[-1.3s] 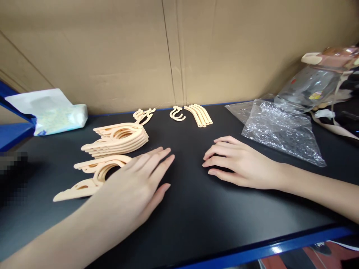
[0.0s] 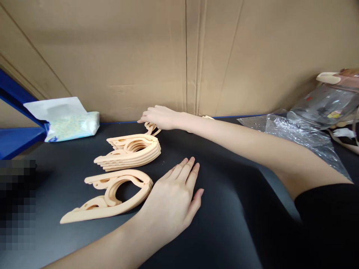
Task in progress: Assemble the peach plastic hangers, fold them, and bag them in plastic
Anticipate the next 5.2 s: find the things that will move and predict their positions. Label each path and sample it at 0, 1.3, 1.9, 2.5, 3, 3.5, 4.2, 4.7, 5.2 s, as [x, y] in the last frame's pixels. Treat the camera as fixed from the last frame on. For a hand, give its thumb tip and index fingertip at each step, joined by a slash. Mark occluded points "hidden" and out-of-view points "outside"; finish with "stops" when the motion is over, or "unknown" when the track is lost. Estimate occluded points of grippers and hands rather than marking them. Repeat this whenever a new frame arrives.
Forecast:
peach plastic hanger hook: [190, 124] [190, 124] [190, 124] [190, 124] [190, 124] [190, 125] [193, 127] [197, 155] [206, 168]
notched peach hanger end piece: [150, 127] [148, 116] [207, 140] [222, 175] [222, 176] [221, 176] [223, 178] [222, 181] [225, 178]
notched peach hanger end piece: [153, 129] [153, 119] [208, 151] [213, 181] [213, 183] stops
left hand: [198, 186]/[198, 165] [198, 187]/[199, 165] [198, 183]/[205, 155] [198, 183]/[201, 181] [199, 185]/[210, 175] [200, 187]/[209, 186] [203, 189]/[211, 187] [202, 187]/[211, 172] [202, 188]/[211, 178]
right hand: [153, 121]/[139, 123] [164, 110]/[158, 110] [212, 150]/[203, 143] [208, 151]/[202, 146] [193, 128]/[194, 132] [201, 131]/[200, 133] [200, 138]/[199, 140] [212, 166]/[210, 171] [222, 125]/[215, 127]

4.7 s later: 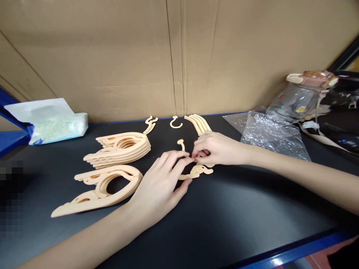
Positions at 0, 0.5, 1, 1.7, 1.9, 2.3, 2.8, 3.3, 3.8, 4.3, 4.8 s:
peach plastic hanger hook: [185, 150] [192, 161] [199, 167] [211, 186] [202, 175] [197, 180] [202, 173] [209, 165] [207, 151] [217, 138] [220, 135]
curved peach hanger arm: [201, 123] [201, 123] [196, 139] [189, 158] [185, 154] [189, 153] [189, 153] [189, 153] [189, 153] [192, 154] [194, 160]
curved peach hanger arm: [205, 123] [206, 124] [200, 134] [189, 152] [186, 149] [190, 148] stops
notched peach hanger end piece: [201, 167] [204, 165] [208, 173] [224, 196] [213, 181] [209, 181] stops
notched peach hanger end piece: [196, 173] [198, 173] [202, 180] [216, 204] [209, 187] [206, 188] stops
left hand: [187, 177]/[195, 163] [188, 178]/[195, 169] [194, 185]/[200, 182] [203, 206]/[213, 202] [198, 192]/[207, 189] [180, 175]/[192, 176] [183, 173]/[195, 173] [196, 175]/[196, 174] [194, 171]/[195, 169] [173, 164]/[170, 162] [171, 160]/[168, 163]
right hand: [197, 158]/[196, 163] [207, 122]/[201, 124] unknown

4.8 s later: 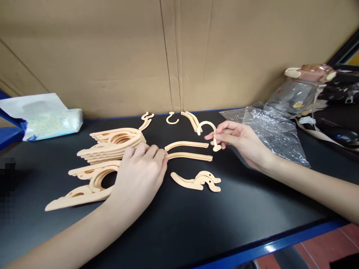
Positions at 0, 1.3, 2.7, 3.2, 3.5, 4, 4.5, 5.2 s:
peach plastic hanger hook: [212, 130] [206, 145] [201, 156] [201, 161] [201, 161] [212, 156] [206, 156] [202, 162]
curved peach hanger arm: [188, 155] [163, 206] [198, 188] [199, 193] [198, 196] [189, 182] [187, 184] [173, 195]
left hand: [164, 156]/[162, 159] [198, 182]/[196, 166] [209, 193]/[202, 209] [212, 201]/[205, 215] [213, 205]/[200, 219] [203, 185]/[192, 203] [191, 187]/[183, 202] [200, 199]/[195, 200]
right hand: [213, 135]/[217, 136] [205, 161]/[202, 149] [203, 174]/[188, 152] [204, 179]/[187, 158] [204, 180]/[188, 158] [204, 180]/[199, 160] [203, 172]/[195, 152] [202, 181]/[196, 164]

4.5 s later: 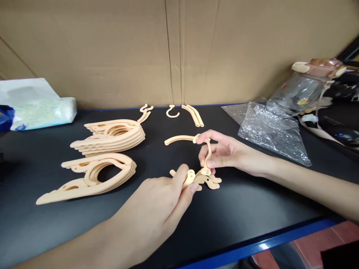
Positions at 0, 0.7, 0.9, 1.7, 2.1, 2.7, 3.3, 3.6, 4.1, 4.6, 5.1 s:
peach plastic hanger hook: [209, 151] [205, 157] [205, 158] [203, 153] [157, 124] [168, 134] [182, 141] [182, 140] [177, 136] [177, 137] [182, 114]
curved peach hanger arm: [188, 179] [173, 190] [173, 190] [190, 175] [154, 191] [156, 196] [159, 205] [159, 205] [158, 201] [157, 203] [182, 160]
curved peach hanger arm: [185, 137] [185, 137] [185, 137] [185, 137] [192, 142] [203, 154] [206, 160] [206, 160] [204, 162] [204, 163] [208, 139]
left hand: [192, 182]/[184, 197] [201, 194]/[195, 195] [202, 197]/[197, 194] [200, 175]/[196, 188] [179, 146]/[179, 147] [179, 149]/[185, 153] [192, 162]/[195, 168] [192, 162]/[192, 171] [191, 158]/[188, 168] [190, 159]/[184, 170] [191, 162]/[187, 154]
right hand: [206, 167]/[198, 146] [204, 176]/[198, 158] [205, 179]/[200, 162] [204, 165]/[197, 152] [210, 144]/[195, 138] [203, 156]/[208, 154] [204, 165]/[210, 159] [203, 166]/[210, 160] [202, 166]/[209, 163] [199, 164]/[212, 166] [207, 140]/[215, 142]

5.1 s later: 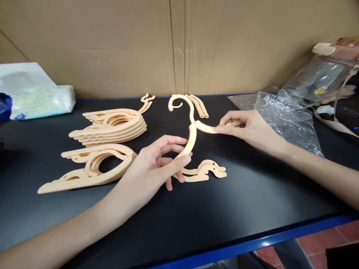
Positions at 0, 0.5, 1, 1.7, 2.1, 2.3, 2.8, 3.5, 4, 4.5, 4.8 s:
peach plastic hanger hook: [186, 101] [201, 137] [191, 135] [195, 139] [198, 140] [201, 140] [204, 136] [201, 134] stops
curved peach hanger arm: [185, 152] [203, 166] [195, 150] [198, 153] [202, 161] [209, 157] [209, 154] [208, 162] stops
curved peach hanger arm: [214, 130] [222, 114] [193, 127] [192, 136] [195, 139] [198, 138] [202, 132] [202, 129] stops
notched peach hanger end piece: [203, 165] [203, 165] [203, 165] [203, 165] [207, 171] [209, 172] [183, 162] [185, 166] [186, 171] [183, 172] hidden
notched peach hanger end piece: [202, 174] [202, 174] [202, 174] [202, 174] [212, 177] [206, 195] stops
left hand: [195, 153]/[191, 146] [201, 169]/[212, 168] [182, 155]/[186, 149] [201, 181]/[202, 166] [197, 187]/[210, 176] [188, 174]/[200, 170] [186, 161]/[174, 175] [192, 169]/[179, 181] [189, 172]/[181, 184] [194, 173]/[182, 170] [182, 169]/[184, 171]
right hand: [212, 130]/[221, 134] [221, 120]/[218, 105] [213, 134]/[208, 126] [215, 150]/[211, 153] [213, 163]/[211, 159] [219, 159]/[218, 159] [218, 158]/[222, 156] [215, 168]/[219, 165] stops

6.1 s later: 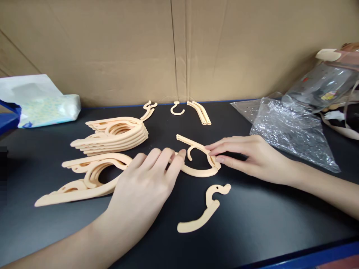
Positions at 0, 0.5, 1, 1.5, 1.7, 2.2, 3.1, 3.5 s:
peach plastic hanger hook: [191, 151] [192, 157] [190, 159] [185, 160] [182, 158] [177, 166] [177, 155] [180, 152]
curved peach hanger arm: [196, 173] [182, 164] [172, 153] [167, 148] [167, 144] [170, 145] [161, 151] [163, 145]
curved peach hanger arm: [197, 146] [200, 163] [206, 180] [204, 177] [199, 178] [193, 178] [200, 183] [202, 182]
notched peach hanger end piece: [176, 156] [184, 150] [177, 146] [174, 146] [174, 140] [176, 143] [175, 145] [175, 139]
notched peach hanger end piece: [210, 208] [210, 208] [210, 208] [212, 200] [215, 195] [230, 179] [230, 173] [237, 181]
left hand: [167, 167]/[181, 156] [189, 176]/[190, 158] [191, 176]/[184, 153] [190, 175]/[189, 169] [182, 167]/[187, 155] [176, 169]/[190, 163] [208, 186]/[211, 188] [208, 188]/[212, 189]
right hand: [218, 158]/[209, 157] [218, 172]/[201, 169] [213, 180]/[206, 167] [230, 177]/[233, 191] [227, 173]/[224, 182] [220, 190]/[230, 183] [220, 167]/[227, 173] [222, 169]/[243, 188]

